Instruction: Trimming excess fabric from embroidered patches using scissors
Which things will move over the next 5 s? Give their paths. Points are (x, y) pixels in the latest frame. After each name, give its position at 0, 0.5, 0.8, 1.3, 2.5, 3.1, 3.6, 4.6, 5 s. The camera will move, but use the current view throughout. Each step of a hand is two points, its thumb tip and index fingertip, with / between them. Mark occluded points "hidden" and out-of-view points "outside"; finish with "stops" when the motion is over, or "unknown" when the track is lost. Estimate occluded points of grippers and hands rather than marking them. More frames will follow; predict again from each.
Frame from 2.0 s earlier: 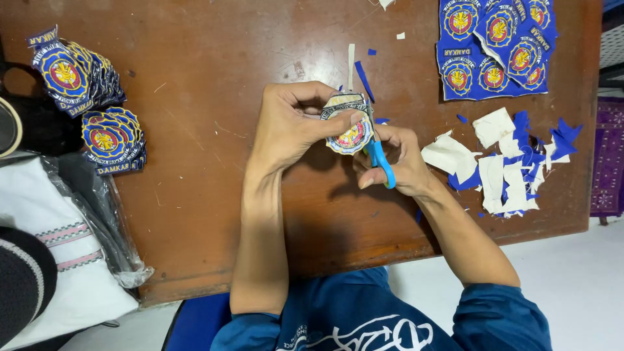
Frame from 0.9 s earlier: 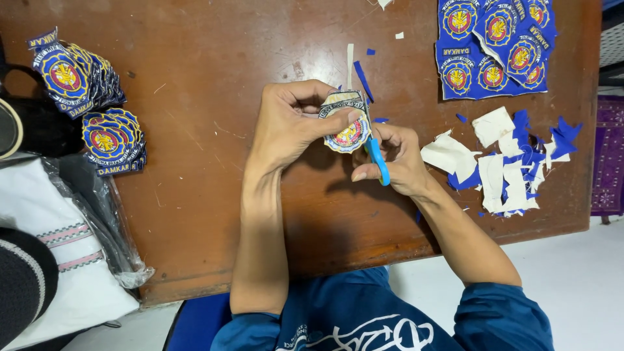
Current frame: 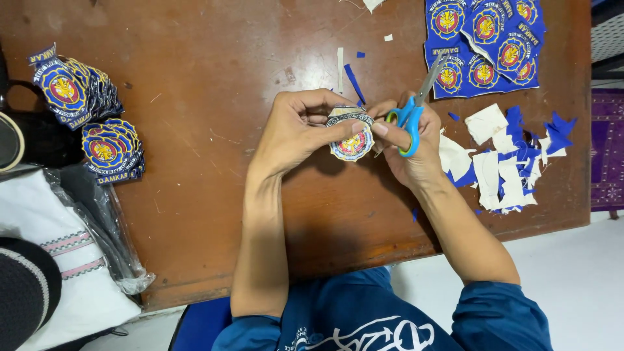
blue-handled scissors: (414, 107) (414, 107) (402, 110) (372, 138) (369, 143) (370, 143) (370, 142) (368, 146) (368, 138)
embroidered DAMKAR patch: (350, 134) (345, 131) (340, 126) (323, 117) (318, 117) (318, 116) (320, 117) (317, 114) (323, 115)
left hand: (366, 127)/(360, 106) (357, 124)/(352, 106) (351, 116)/(344, 100) (335, 108)/(327, 87) (331, 112)/(326, 84) (330, 110)/(326, 84) (333, 111)/(327, 83) (332, 107)/(325, 79) (334, 105)/(322, 81)
right hand: (373, 125)/(391, 117) (370, 122)/(401, 121) (361, 127)/(373, 121) (361, 179)/(388, 163) (364, 184)/(390, 169) (363, 185)/(390, 170) (362, 185)/(392, 169) (362, 187)/(388, 169) (356, 180)/(384, 167)

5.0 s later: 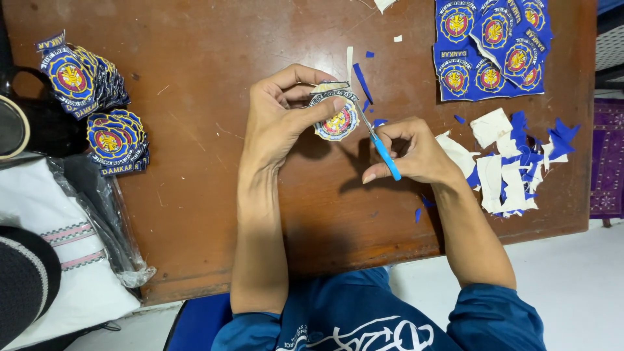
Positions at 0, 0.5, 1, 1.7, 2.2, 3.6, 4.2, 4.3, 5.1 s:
blue-handled scissors: (375, 137) (374, 138) (373, 136) (372, 134) (378, 133) (379, 130) (378, 128) (378, 128) (385, 119)
embroidered DAMKAR patch: (334, 112) (338, 114) (340, 114) (339, 113) (334, 110) (351, 115) (350, 115) (350, 115) (336, 110)
left hand: (346, 103)/(334, 79) (348, 106)/(334, 85) (349, 105)/(336, 85) (348, 103)/(334, 84) (344, 102)/(331, 84) (361, 106)/(354, 93) (361, 106)/(354, 95) (362, 106)/(355, 95) (354, 107)/(345, 79)
right hand: (363, 179)/(390, 167) (361, 177)/(389, 165) (358, 173)/(389, 163) (359, 173)/(389, 162) (363, 172)/(400, 157) (363, 164)/(382, 151) (364, 162)/(386, 152) (364, 161)/(386, 152) (363, 149)/(390, 147)

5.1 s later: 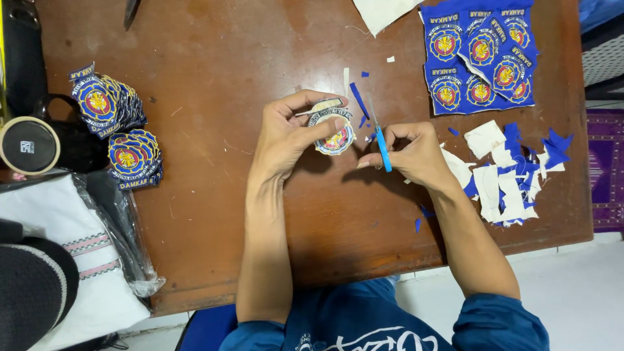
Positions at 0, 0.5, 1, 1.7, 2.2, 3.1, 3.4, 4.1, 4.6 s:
blue-handled scissors: (379, 134) (373, 139) (368, 144) (368, 143) (374, 137) (387, 122) (388, 123) (378, 136) (380, 131)
embroidered DAMKAR patch: (331, 127) (328, 117) (330, 116) (328, 116) (328, 113) (331, 85) (336, 93) (333, 104) (334, 105)
left hand: (347, 123)/(339, 98) (344, 119)/(333, 93) (345, 117)/(335, 97) (345, 116)/(334, 99) (342, 114)/(332, 99) (343, 105)/(339, 84) (343, 109)/(315, 47) (343, 111)/(327, 87) (352, 106)/(338, 83)
right hand: (360, 163)/(386, 160) (359, 179)/(378, 168) (358, 177)/(374, 171) (358, 177)/(381, 173) (357, 168)/(383, 169) (398, 139)/(399, 133) (400, 142)/(410, 133) (364, 164)/(377, 164) (357, 156)/(383, 157)

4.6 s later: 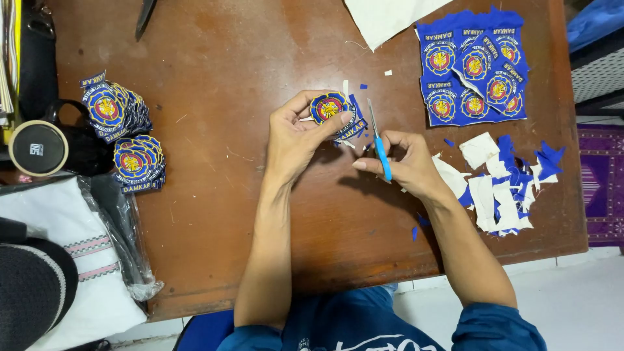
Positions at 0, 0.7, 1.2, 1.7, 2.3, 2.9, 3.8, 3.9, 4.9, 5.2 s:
blue-handled scissors: (378, 140) (367, 149) (368, 147) (368, 148) (367, 148) (368, 150) (367, 153) (367, 153) (374, 147) (374, 140)
embroidered DAMKAR patch: (334, 115) (336, 119) (338, 116) (337, 117) (333, 116) (334, 124) (328, 127) (328, 127) (322, 129) (324, 118)
left hand: (351, 116)/(338, 94) (350, 114)/(337, 98) (351, 109)/(337, 95) (351, 110)/(338, 95) (356, 111)/(343, 96) (353, 121)/(343, 109) (350, 129)/(340, 110) (350, 129)/(341, 109) (346, 130)/(336, 102) (338, 116)/(329, 101)
right hand: (356, 164)/(381, 166) (352, 177)/(371, 172) (348, 172)/(371, 170) (348, 174)/(370, 171) (353, 176)/(374, 171) (352, 181)/(373, 173) (351, 186)/(372, 177) (350, 187)/(372, 177) (357, 178)/(380, 172) (348, 162)/(371, 162)

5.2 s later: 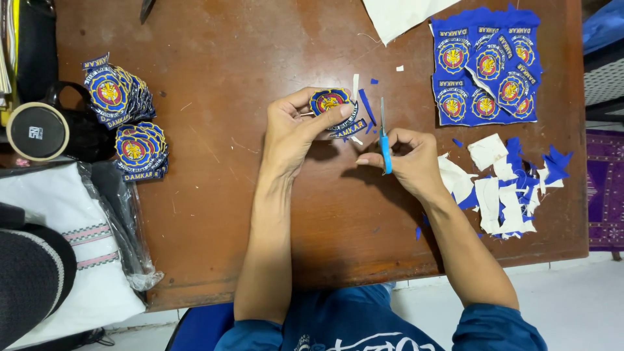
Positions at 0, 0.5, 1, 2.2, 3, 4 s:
blue-handled scissors: (384, 137) (390, 133) (382, 139) (417, 120) (423, 117) (429, 120)
embroidered DAMKAR patch: (335, 112) (335, 110) (336, 107) (360, 123) (367, 132) (367, 140)
left hand: (350, 111)/(341, 95) (347, 101)/(336, 86) (347, 101)/(333, 87) (370, 122)/(364, 104) (377, 134)/(373, 116) (374, 142)/(375, 106)
right hand: (356, 158)/(379, 159) (364, 154)/(383, 161) (356, 165)/(368, 160) (377, 127)/(397, 134) (386, 129)/(414, 137) (388, 130)/(417, 141)

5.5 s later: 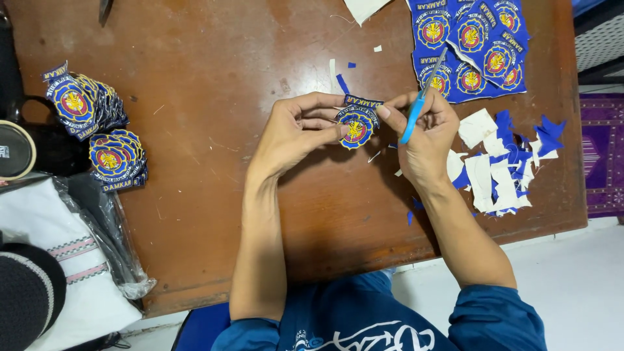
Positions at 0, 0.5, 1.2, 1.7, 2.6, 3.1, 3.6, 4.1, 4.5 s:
blue-handled scissors: (420, 98) (403, 101) (387, 112) (376, 139) (368, 200) (346, 218) stops
embroidered DAMKAR patch: (357, 123) (346, 126) (343, 128) (340, 144) (337, 169) (343, 175) stops
left hand: (348, 132)/(346, 101) (344, 121)/(345, 94) (337, 119)/(331, 96) (334, 162)/(332, 147) (325, 173)/(325, 170) (325, 182)/(327, 179) (325, 187)/(328, 181) stops
right hand: (376, 108)/(406, 119) (364, 116)/(396, 125) (355, 135)/(388, 139) (344, 151)/(372, 162) (350, 212)/(362, 229) (353, 215)/(338, 250) (352, 234)/(338, 263) stops

